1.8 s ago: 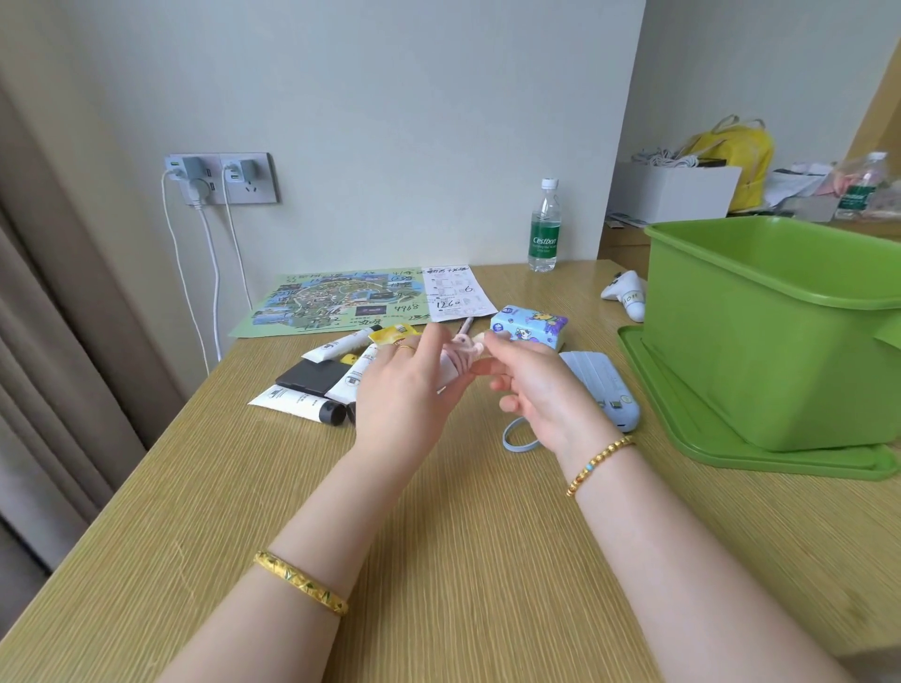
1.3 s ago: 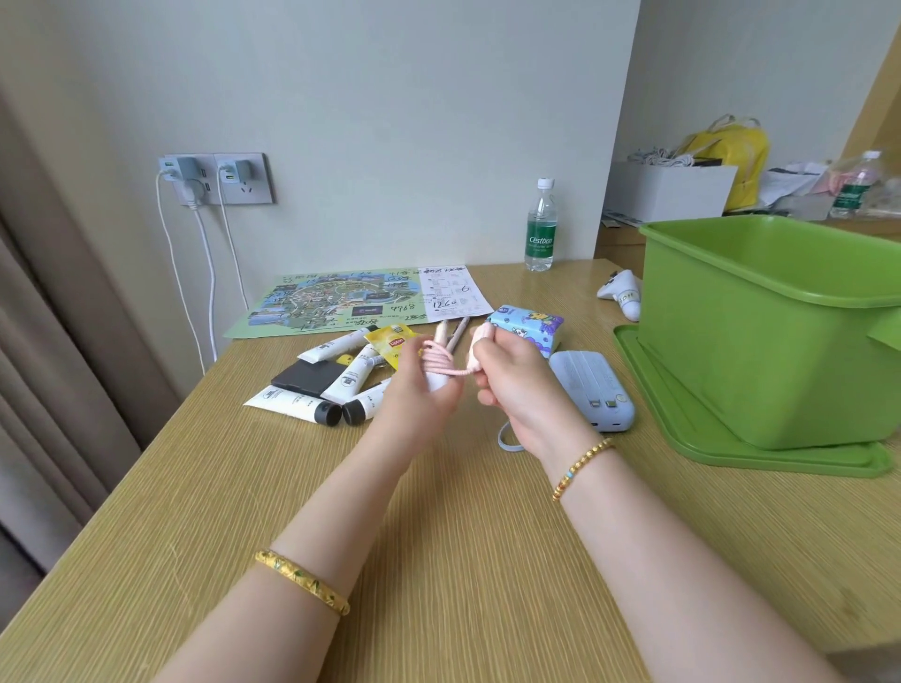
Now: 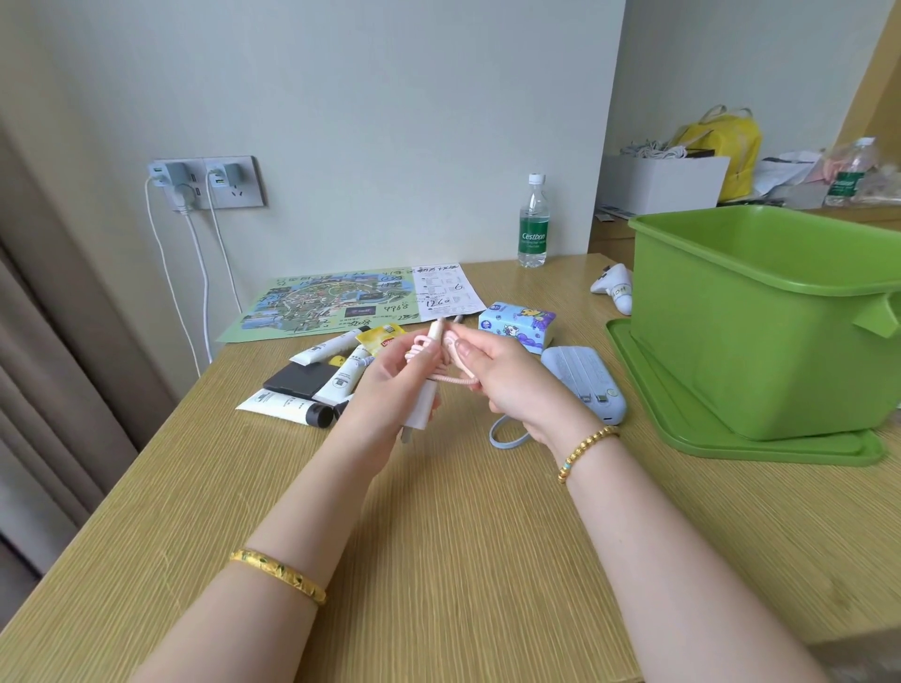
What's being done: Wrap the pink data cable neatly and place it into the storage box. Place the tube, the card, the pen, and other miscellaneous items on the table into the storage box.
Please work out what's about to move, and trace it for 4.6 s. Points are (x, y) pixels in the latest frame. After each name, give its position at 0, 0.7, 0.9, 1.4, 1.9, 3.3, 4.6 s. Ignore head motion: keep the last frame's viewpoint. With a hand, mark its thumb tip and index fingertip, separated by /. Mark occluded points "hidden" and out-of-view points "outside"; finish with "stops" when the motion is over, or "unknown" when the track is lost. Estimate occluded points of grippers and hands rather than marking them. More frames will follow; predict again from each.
pink cable with white charger: (428, 373) (439, 365) (441, 360) (432, 350) (545, 206) hidden hidden
white tube with black cap: (347, 400) (347, 400) (347, 400) (347, 400) (347, 400) (347, 400) (442, 287)
left hand: (437, 336)/(450, 338) (453, 348)/(455, 334) (453, 342)/(438, 319) (399, 340)/(436, 331) (498, 339)/(511, 329) (385, 386)/(388, 364) (386, 343)/(402, 360)
right hand: (455, 338)/(433, 317) (470, 329)/(476, 330) (480, 317)/(470, 327) (431, 376)/(424, 359) (547, 239)/(552, 209) (460, 365)/(437, 344) (449, 336)/(461, 346)

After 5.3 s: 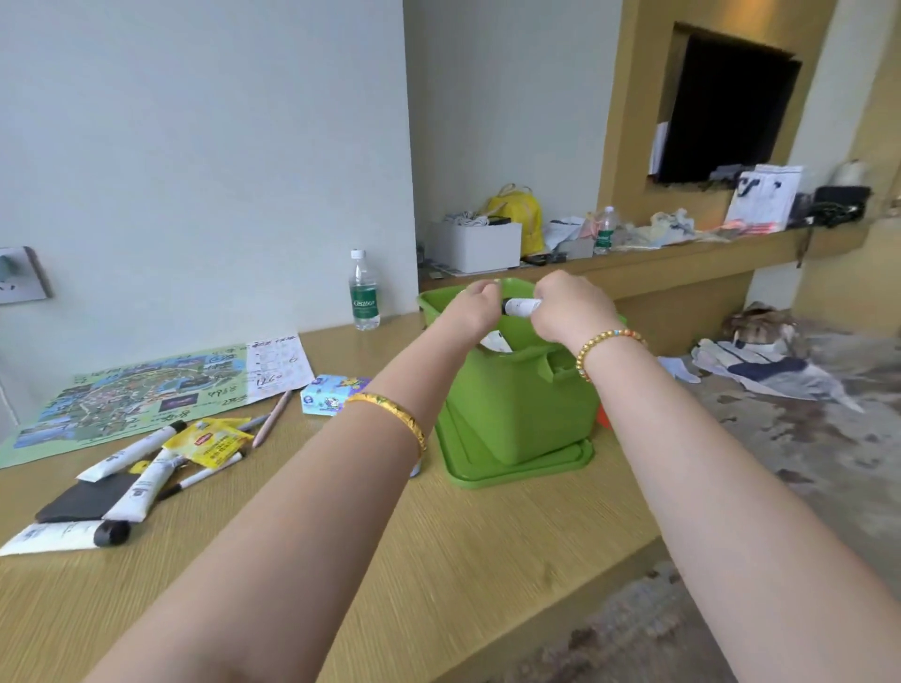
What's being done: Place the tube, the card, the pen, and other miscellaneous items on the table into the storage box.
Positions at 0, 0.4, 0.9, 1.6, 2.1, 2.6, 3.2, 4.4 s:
white tube with black cap: (146, 484) (146, 484) (158, 474) (173, 460) (120, 454) (186, 401) (484, 289) hidden
white tube with black cap: (63, 537) (63, 537) (63, 537) (63, 537) (63, 537) (63, 537) (63, 537) (87, 546)
yellow tea packet: (208, 442) (208, 442) (208, 442) (205, 440) (217, 443) (279, 382) (503, 279) hidden
white marker with black cap: (201, 475) (201, 475) (201, 475) (201, 475) (201, 475) (201, 475) (201, 475) (229, 476)
left hand: (495, 282)/(495, 285) (452, 313)/(464, 309) (162, 472)/(174, 453) (151, 496)/(162, 477) (109, 470)/(124, 467) (168, 420)/(191, 409) (475, 305)/(491, 300) (48, 560)/(79, 502)
right hand: (552, 316)/(543, 310) (515, 297)/(498, 303) (263, 448)/(249, 438) (219, 463)/(220, 435) (224, 452)/(229, 442) (288, 387)/(289, 383) (516, 287)/(522, 286) (270, 477)/(271, 461)

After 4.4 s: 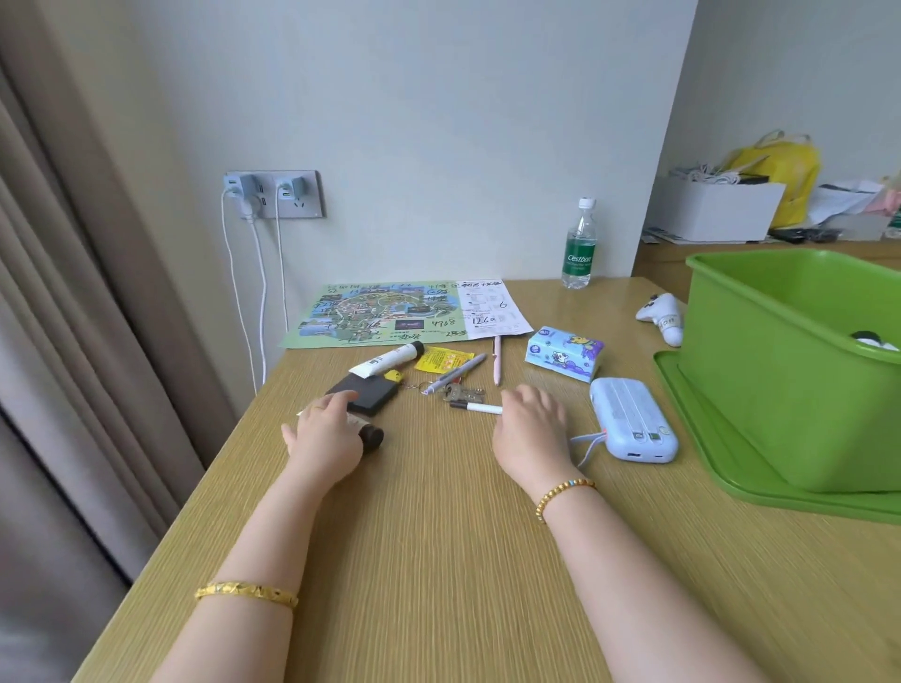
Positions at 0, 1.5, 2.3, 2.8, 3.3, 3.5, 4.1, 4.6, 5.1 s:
white tube with black cap: (352, 430) (813, 231) hidden hidden hidden hidden hidden hidden hidden
white marker with black cap: (477, 407) outside hidden hidden hidden hidden hidden hidden hidden
gray pen: (455, 373) (455, 373) (460, 371) (463, 370) (419, 355) (399, 361) (420, 371) (645, 251) (865, 263)
keys with yellow charm: (456, 393) (456, 393) hidden hidden (452, 392) (439, 388) (491, 388) (732, 284) (848, 317)
left hand: (335, 433)/(353, 393) (809, 251)/(856, 241) (514, 337)/(515, 320) (433, 379)/(436, 382) (388, 358)/(401, 370) (345, 361)/(362, 368) (380, 356)/(395, 363) (610, 221)/(615, 235) (853, 263)/(848, 254)
right hand: (505, 417)/(502, 402) outside/(880, 286) (611, 315)/(590, 298) (466, 411)/(446, 384) (482, 392)/(472, 389) (445, 410)/(439, 388) (519, 351)/(514, 365) (825, 207)/(809, 222) (899, 259)/outside

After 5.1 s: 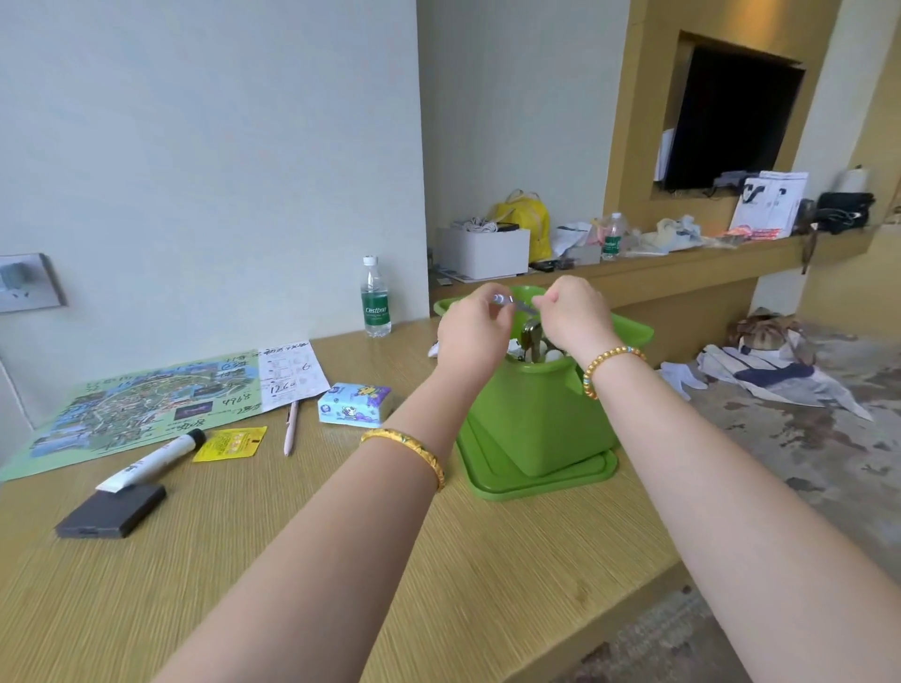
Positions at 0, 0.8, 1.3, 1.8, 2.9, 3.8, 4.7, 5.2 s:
white tube with black cap: (152, 462) (152, 462) (152, 462) (152, 462) (152, 462) (152, 462) (184, 452) (182, 452)
pink pen: (291, 428) (291, 428) (288, 422) (292, 441) (301, 423) (544, 310) (537, 337) (537, 337)
flat black case: (113, 510) (113, 510) (127, 506) (196, 506) (236, 474) (534, 344) (536, 355) (536, 355)
left hand: (507, 303)/(508, 296) (243, 442)/(247, 419) (147, 513)/(113, 488) (222, 504)/(170, 494) (217, 452)/(247, 465) (503, 321)/(507, 323) (199, 475)/(206, 453) (184, 486)/(201, 456)
right hand: (539, 295)/(552, 320) (328, 420)/(313, 402) (246, 464)/(260, 436) (283, 461)/(299, 465) (307, 433)/(306, 442) (574, 326)/(560, 336) (287, 451)/(277, 429) (248, 468)/(241, 449)

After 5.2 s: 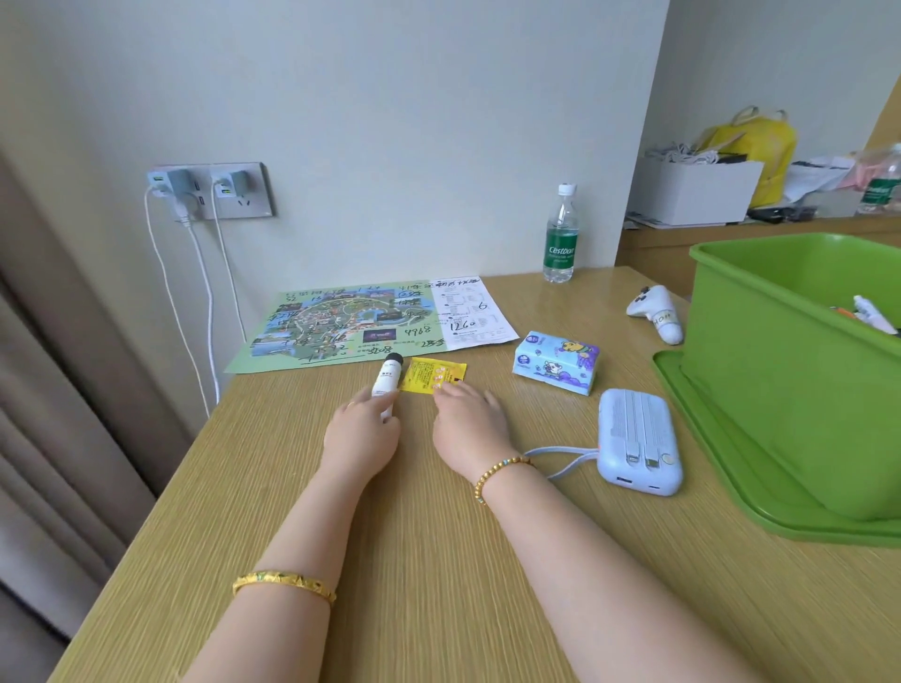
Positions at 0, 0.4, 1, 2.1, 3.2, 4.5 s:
white tube with black cap: (386, 382) (381, 401) (401, 385) (882, 321) stops
yellow tea packet: (432, 376) (467, 443) (502, 474) outside stops
blue cartoon tissue pack: (555, 362) (555, 362) (555, 362) (555, 362) (564, 365) outside
left hand: (384, 416)/(396, 386) (370, 407)/(359, 394) (405, 398)/(397, 404) (814, 285)/(811, 261) (523, 369)/(524, 332) (667, 473)/(616, 409)
right hand: (444, 410)/(433, 387) (465, 395)/(473, 391) (462, 439)/(505, 441) outside (564, 387)/(595, 356) outside/(898, 262)

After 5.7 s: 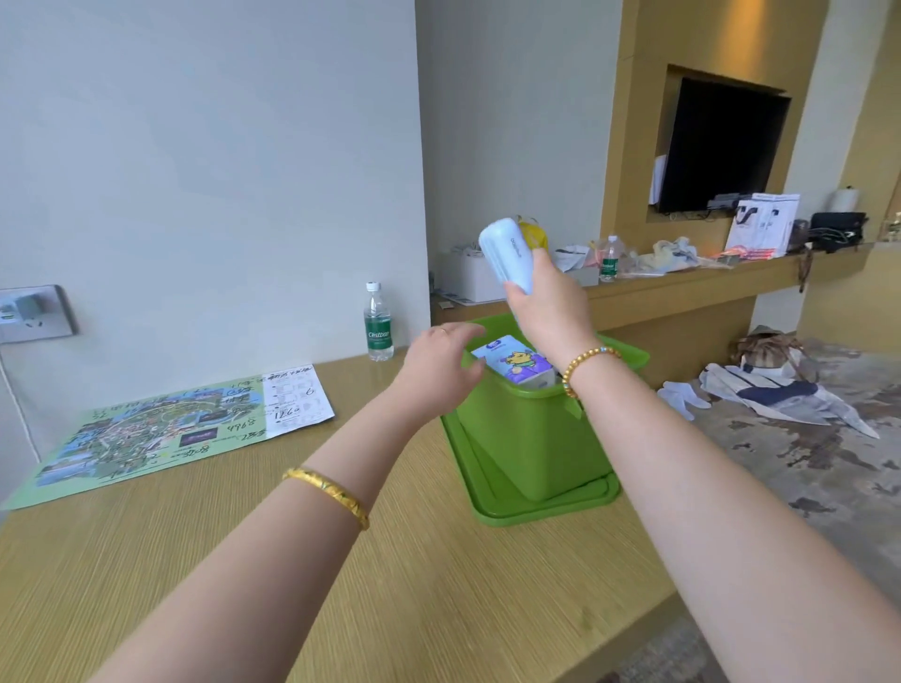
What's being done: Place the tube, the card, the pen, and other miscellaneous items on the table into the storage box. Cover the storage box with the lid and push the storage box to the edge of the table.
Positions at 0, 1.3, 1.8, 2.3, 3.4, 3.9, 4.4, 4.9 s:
green storage box: (542, 408) (534, 405) (528, 389) (329, 458) (231, 473) (215, 481) stops
green box lid: (528, 493) (528, 493) (528, 493) (528, 493) (528, 493) (507, 478) (529, 466) (423, 282)
left hand: (480, 353)/(482, 319) (504, 365)/(470, 369) (473, 366)/(477, 356) (274, 429)/(277, 419) (140, 428)/(135, 427) (231, 452)/(244, 395) (419, 481)/(429, 459) (387, 293)/(319, 264)
right hand: (512, 277)/(530, 267) (602, 363)/(620, 358) (602, 363)/(603, 343) (420, 399)/(437, 377) (266, 445)/(277, 400) (417, 453)/(431, 435) (488, 482)/(486, 467) (503, 298)/(528, 310)

